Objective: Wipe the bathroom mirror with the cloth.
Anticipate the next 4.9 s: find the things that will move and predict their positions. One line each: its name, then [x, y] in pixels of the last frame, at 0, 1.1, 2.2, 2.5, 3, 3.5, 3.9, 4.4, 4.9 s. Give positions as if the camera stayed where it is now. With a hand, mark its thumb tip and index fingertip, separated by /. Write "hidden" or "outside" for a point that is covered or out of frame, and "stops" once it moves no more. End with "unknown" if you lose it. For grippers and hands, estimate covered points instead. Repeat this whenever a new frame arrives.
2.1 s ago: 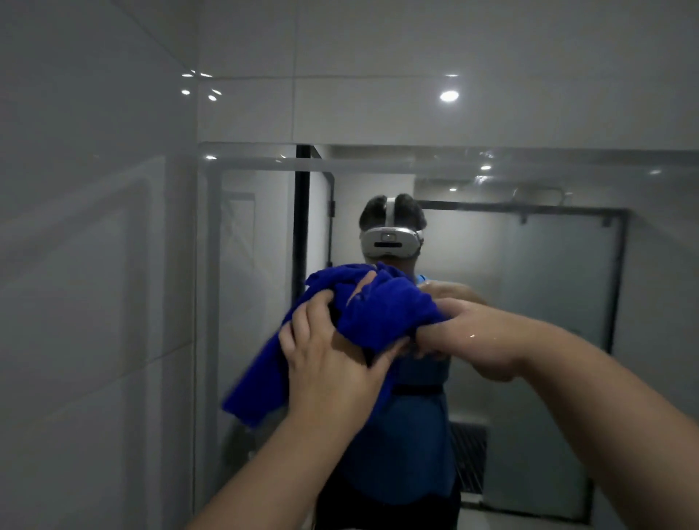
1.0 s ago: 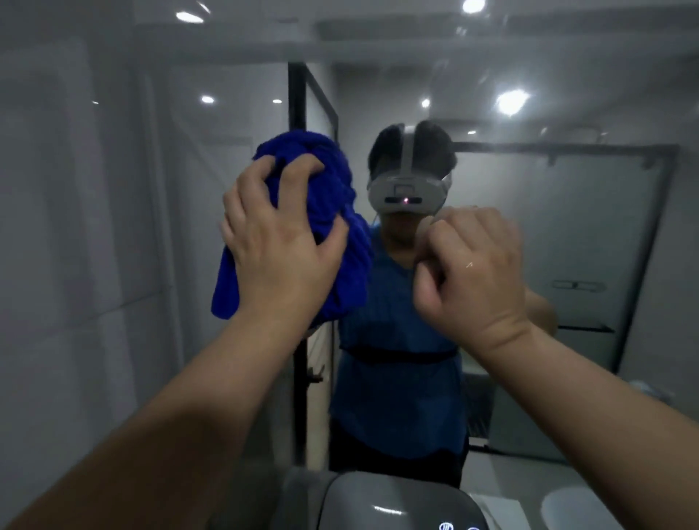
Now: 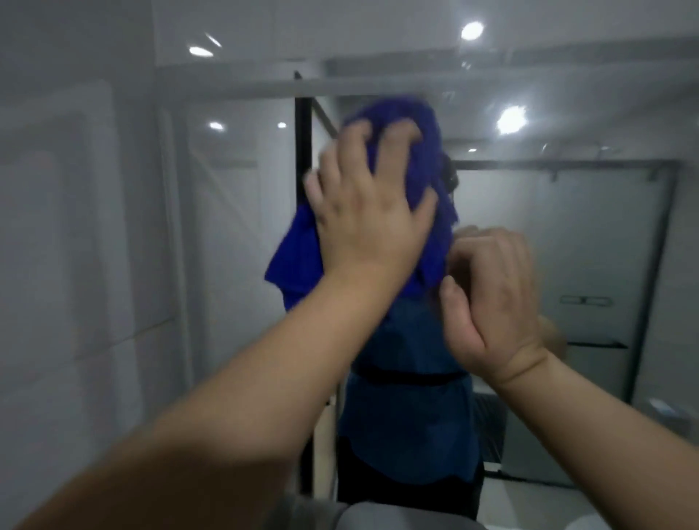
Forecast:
blue cloth: [371, 202] [311, 363] [292, 279] [257, 432] [403, 497] [235, 420] [349, 396] [244, 294] [361, 219]
left hand: [422, 191]/[404, 141] [342, 360]/[327, 316] [293, 248]/[274, 222] [215, 410]/[199, 405] outside/[448, 472] [241, 412]/[208, 377] [396, 406]/[389, 344] [247, 277]/[203, 245] [423, 234]/[420, 159]
right hand: [447, 278]/[447, 263] [425, 275]/[439, 284] [418, 287]/[433, 293] [414, 287]/[435, 292] [416, 287]/[435, 291] [414, 287]/[435, 293] [416, 285]/[435, 291] [418, 284]/[433, 292] [465, 255]/[467, 251]

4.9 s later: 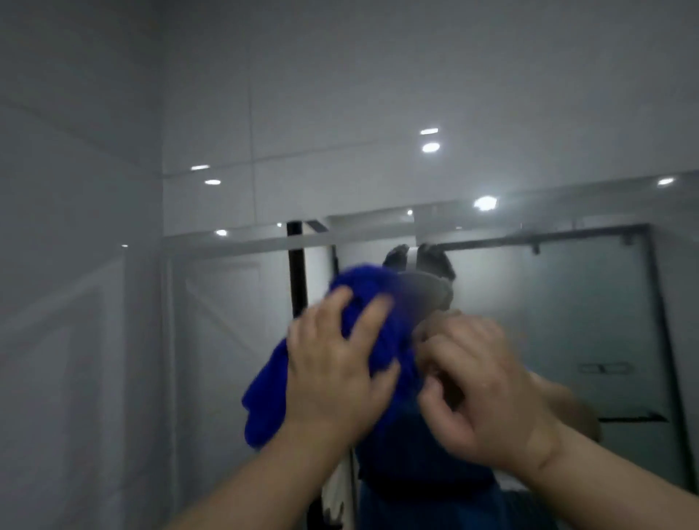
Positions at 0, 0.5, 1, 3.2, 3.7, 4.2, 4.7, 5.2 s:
blue cloth: [333, 350] [267, 302] [404, 241] hidden [639, 212] [695, 221] outside outside
left hand: [391, 357]/[378, 293] [291, 279]/[263, 241] [449, 210]/[420, 174] unknown
right hand: [428, 378]/[428, 375] [465, 323]/[470, 314] [462, 334]/[469, 326] unknown

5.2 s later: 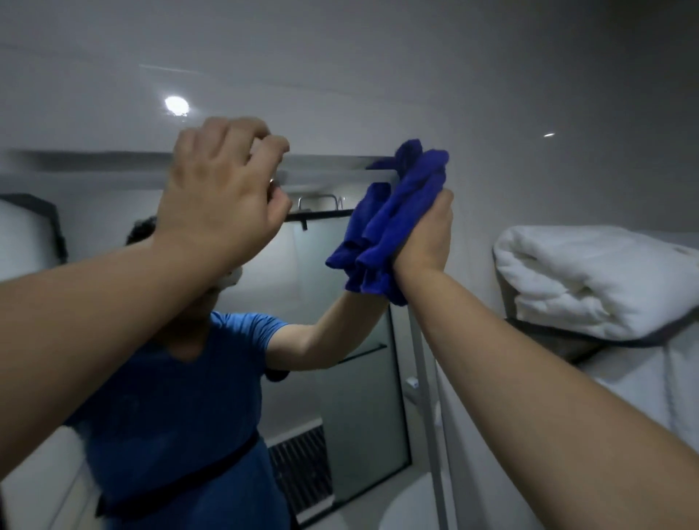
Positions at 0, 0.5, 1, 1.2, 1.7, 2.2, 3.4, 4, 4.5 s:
blue cloth: [399, 224] [422, 413] [442, 517] [413, 363] [465, 352] outside [417, 353] [395, 493] [446, 445]
left hand: [277, 193]/[276, 155] [336, 303]/[339, 239] [340, 303]/[342, 236] [343, 303]/[342, 236] [339, 303]/[340, 238] [341, 303]/[342, 237] [423, 404]/[403, 352] [397, 368]/[417, 395] [454, 331]/[460, 354]
right hand: [422, 198]/[420, 201] [437, 407]/[445, 390] [450, 474]/[449, 479] [423, 340]/[441, 324] [428, 316]/[434, 310] [456, 485]/[444, 503] [400, 130]/[390, 160] outside [431, 362]/[427, 321]

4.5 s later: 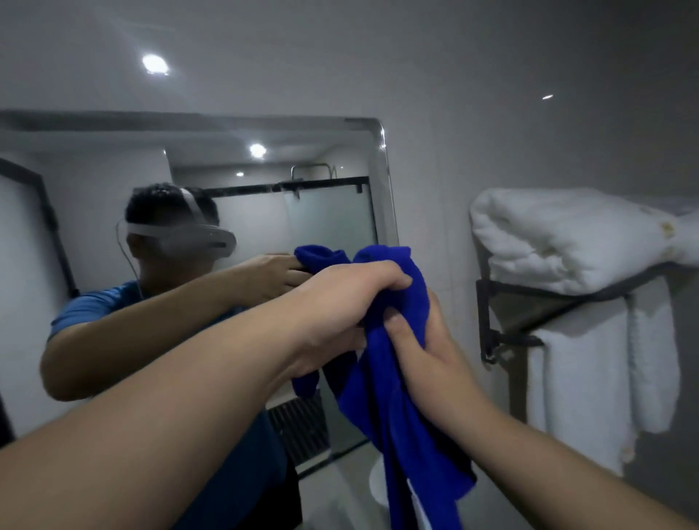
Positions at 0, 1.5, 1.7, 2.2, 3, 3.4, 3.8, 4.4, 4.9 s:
blue cloth: [399, 377] [436, 498] [433, 476] [397, 205] [437, 503] outside outside outside outside
left hand: [409, 281]/[410, 298] [311, 288]/[315, 238] [310, 291]/[314, 239] [313, 291]/[314, 238] [315, 323]/[318, 273] outside outside outside outside
right hand: [391, 310]/[389, 274] [434, 459]/[426, 461] [433, 463]/[438, 453] [385, 141]/[391, 147] [432, 474]/[434, 486] [422, 526]/[411, 525] unknown

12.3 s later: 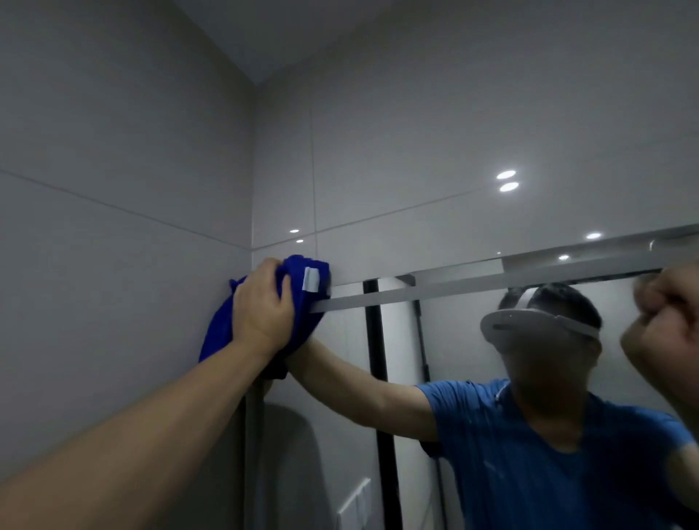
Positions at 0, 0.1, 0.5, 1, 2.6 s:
blue cloth: hidden [273, 313] [364, 298] [471, 281] outside

